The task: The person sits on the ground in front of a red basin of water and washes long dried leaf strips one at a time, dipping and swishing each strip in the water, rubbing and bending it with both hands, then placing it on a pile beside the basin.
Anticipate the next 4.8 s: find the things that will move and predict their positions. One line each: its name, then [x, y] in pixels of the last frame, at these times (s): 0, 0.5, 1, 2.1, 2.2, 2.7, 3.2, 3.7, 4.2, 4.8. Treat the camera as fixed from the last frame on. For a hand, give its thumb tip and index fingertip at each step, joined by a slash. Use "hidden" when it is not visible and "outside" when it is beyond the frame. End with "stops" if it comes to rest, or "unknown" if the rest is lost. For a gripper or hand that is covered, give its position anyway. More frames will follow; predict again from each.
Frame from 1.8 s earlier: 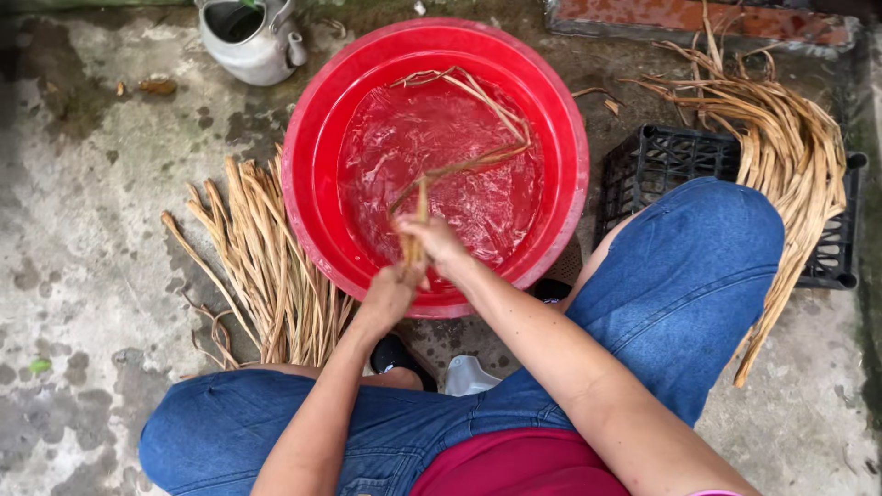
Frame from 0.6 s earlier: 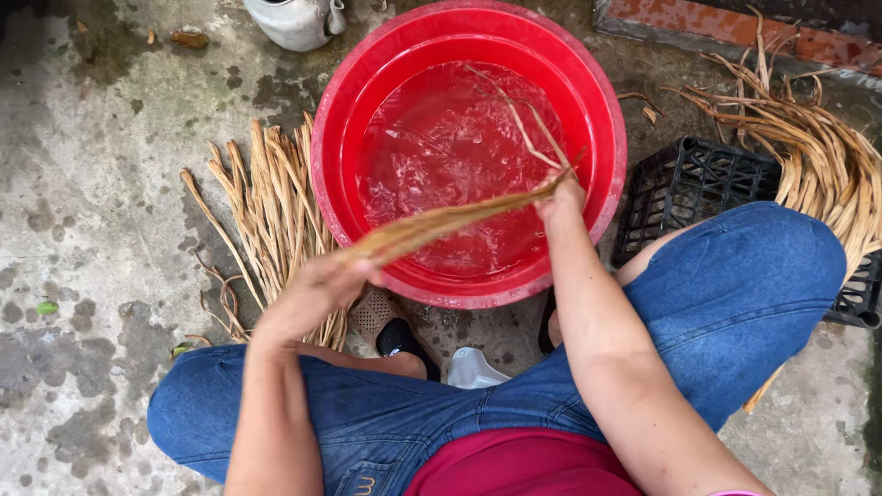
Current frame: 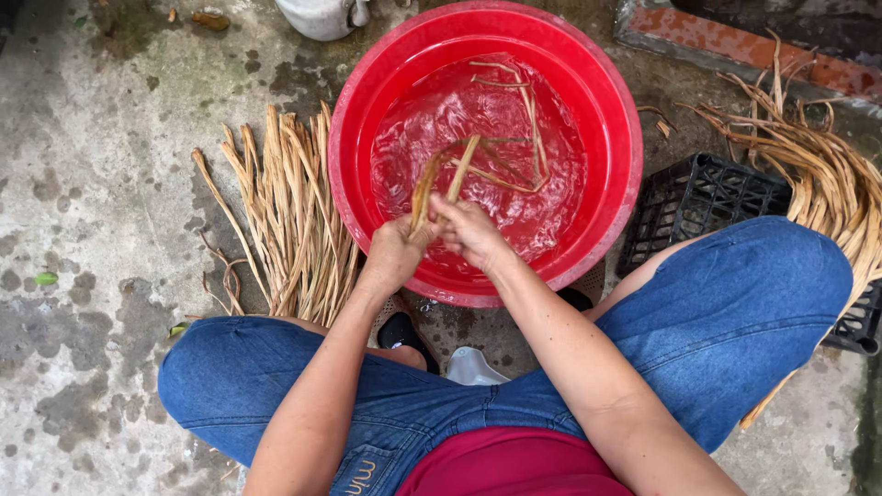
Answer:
bunch of three dried leaf strips: [455, 149] [389, 177] [438, 158] [438, 203] [425, 200] [445, 203] [356, 144] [491, 221] [490, 193] [469, 222]
left hand: [438, 227]/[439, 230] [282, 219]/[294, 228] [407, 233]/[413, 236] [332, 258]/[336, 251] [328, 243]/[332, 230] [405, 267]/[409, 245] [207, 238]/[202, 210] [409, 280]/[417, 261] [424, 224]/[398, 168] [417, 259]/[413, 260]
right hand: [434, 194]/[431, 216] [584, 175]/[565, 180] [430, 194]/[418, 205] [560, 148]/[552, 156] [558, 158]/[544, 166] [409, 216]/[405, 233] [561, 157]/[540, 165] [520, 167]/[508, 164] [514, 158]/[498, 166] [545, 160]/[532, 162]

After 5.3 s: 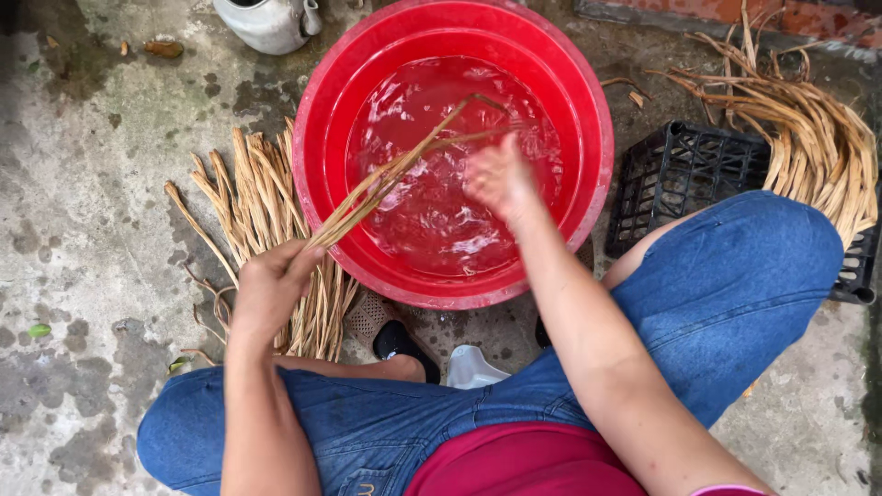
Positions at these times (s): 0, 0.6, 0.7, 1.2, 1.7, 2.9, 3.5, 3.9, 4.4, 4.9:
bunch of three dried leaf strips: [393, 168] [403, 202] [343, 153] [367, 111] [370, 129] [396, 146] [411, 176] [408, 178] stops
left hand: [319, 254]/[324, 254] [361, 247]/[373, 259] [310, 200]/[335, 213] [323, 89]/[309, 97] [434, 209]/[420, 213] [407, 169]/[415, 165] [420, 211]/[437, 216] [424, 209]/[435, 212] [423, 219]/[432, 217] [418, 213]/[423, 210]
right hand: [513, 126]/[477, 147] [494, 143]/[467, 148] [486, 136]/[446, 142] [475, 159]/[467, 166] [412, 224]/[414, 211] [536, 89]/[539, 72] [431, 182]/[420, 201] [437, 176]/[431, 184] [510, 129]/[485, 147] [436, 168]/[438, 175]

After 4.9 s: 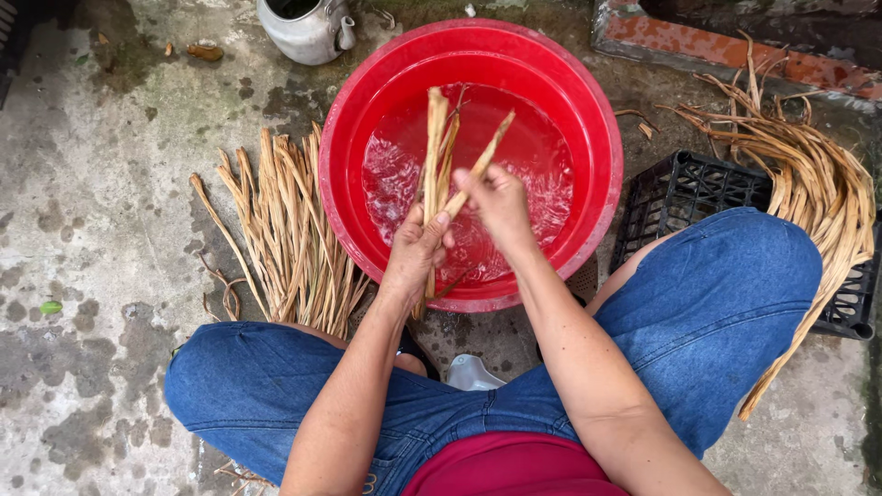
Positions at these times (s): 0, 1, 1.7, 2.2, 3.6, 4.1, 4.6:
bunch of three dried leaf strips: [437, 186] [464, 203] [433, 169] [449, 174] [441, 163] [578, 22] outside
left hand: [444, 214]/[448, 212] [460, 225]/[470, 226] [436, 204]/[440, 204] [448, 210]/[460, 213] [453, 236]/[436, 230] [455, 240]/[449, 227] [454, 255]/[451, 238]
right hand: [463, 174]/[465, 181] [483, 161]/[484, 171] [504, 150]/[478, 184] [467, 175]/[460, 171] [481, 216]/[491, 232] [786, 15]/[768, 24] outside

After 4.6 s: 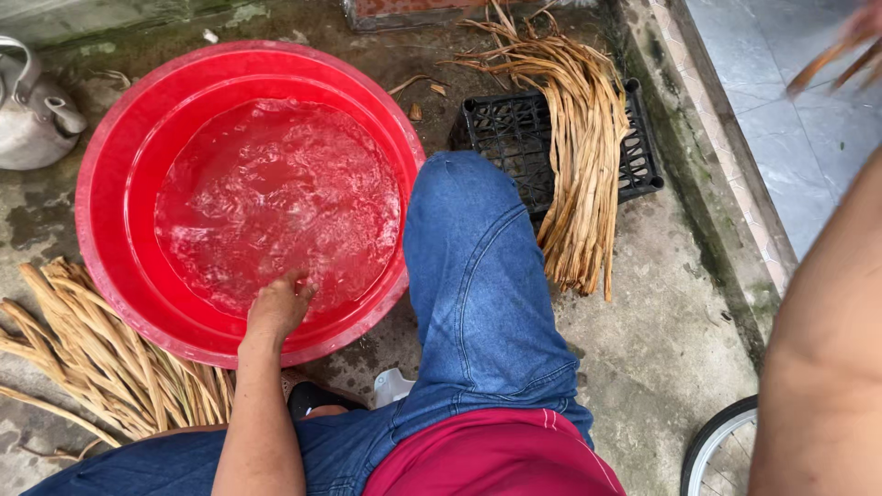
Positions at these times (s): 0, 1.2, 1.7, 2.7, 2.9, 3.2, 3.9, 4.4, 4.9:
bunch of two dried leaf strips: hidden hidden hidden outside [30, 307] [168, 296] [263, 101] [264, 149] [289, 139]
left hand: [314, 287]/[305, 271] [54, 354]/[44, 352] [200, 366]/[180, 382] outside [92, 312]/[97, 285] [175, 252]/[165, 223] outside [285, 286]/[268, 268] [319, 239]/[315, 236]

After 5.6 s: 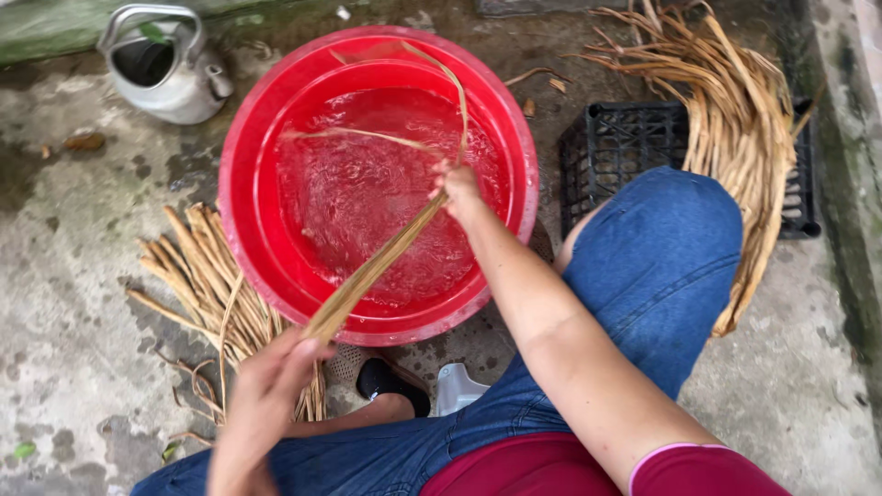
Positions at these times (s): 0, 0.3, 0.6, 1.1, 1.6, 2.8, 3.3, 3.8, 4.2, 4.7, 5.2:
bunch of two dried leaf strips: [434, 204] [345, 187] [345, 184] [375, 248] [314, 218] [277, 230] [380, 256] [270, 225] [292, 261] [349, 213] [408, 237]
left hand: [307, 348]/[324, 350] [221, 363]/[236, 347] [363, 278]/[368, 274] [273, 328]/[287, 328] [338, 302]/[338, 305] [270, 305]/[284, 301] [256, 385]/[277, 385] [84, 399]/[94, 394] [316, 295]/[336, 308] [343, 248]/[322, 230] [389, 290]/[401, 290]
right hand: [439, 159]/[436, 154] [465, 109]/[453, 128] [329, 245]/[335, 254] [438, 191]/[434, 189] [357, 216]/[367, 202] [352, 224]/[339, 259] [391, 197]/[382, 201] [441, 157]/[448, 180] [344, 308]/[289, 245] [337, 226]/[327, 239] [433, 154]/[420, 178]

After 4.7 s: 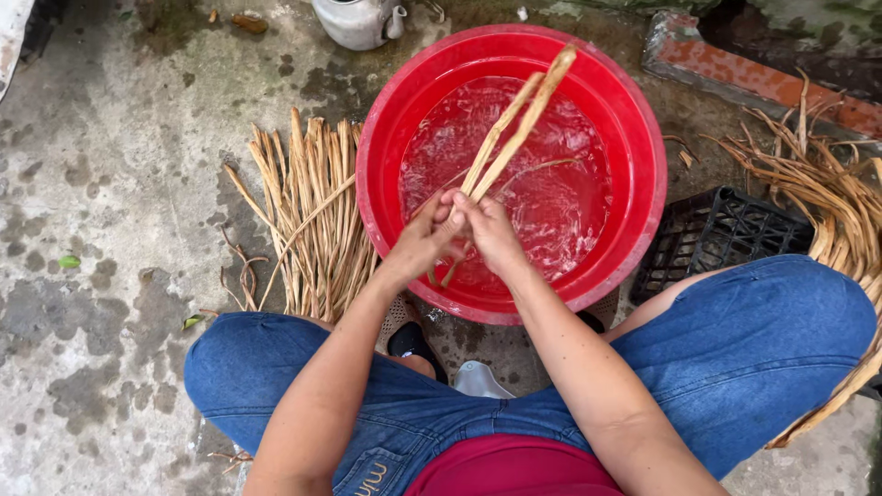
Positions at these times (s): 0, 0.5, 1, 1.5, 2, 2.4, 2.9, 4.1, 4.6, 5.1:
bunch of two dried leaf strips: [475, 186] [511, 231] [502, 236] [469, 215] [487, 225] [499, 215] [494, 106] [466, 163] [695, 108] hidden
left hand: [457, 214]/[439, 191] [480, 269]/[486, 275] [479, 271]/[481, 275] [453, 240]/[459, 252] [446, 261]/[456, 263] [457, 247]/[456, 248] [451, 211]/[450, 186] [463, 149]/[470, 132] [447, 159]/[460, 167] [453, 173]/[462, 171]
right hand: [462, 193]/[446, 200] [564, 169]/[540, 185] [514, 192]/[503, 195] [526, 174]/[494, 185] [608, 159]/[578, 165] [540, 165]/[528, 172] [514, 185]/[513, 189] [497, 210]/[497, 206] outside unknown

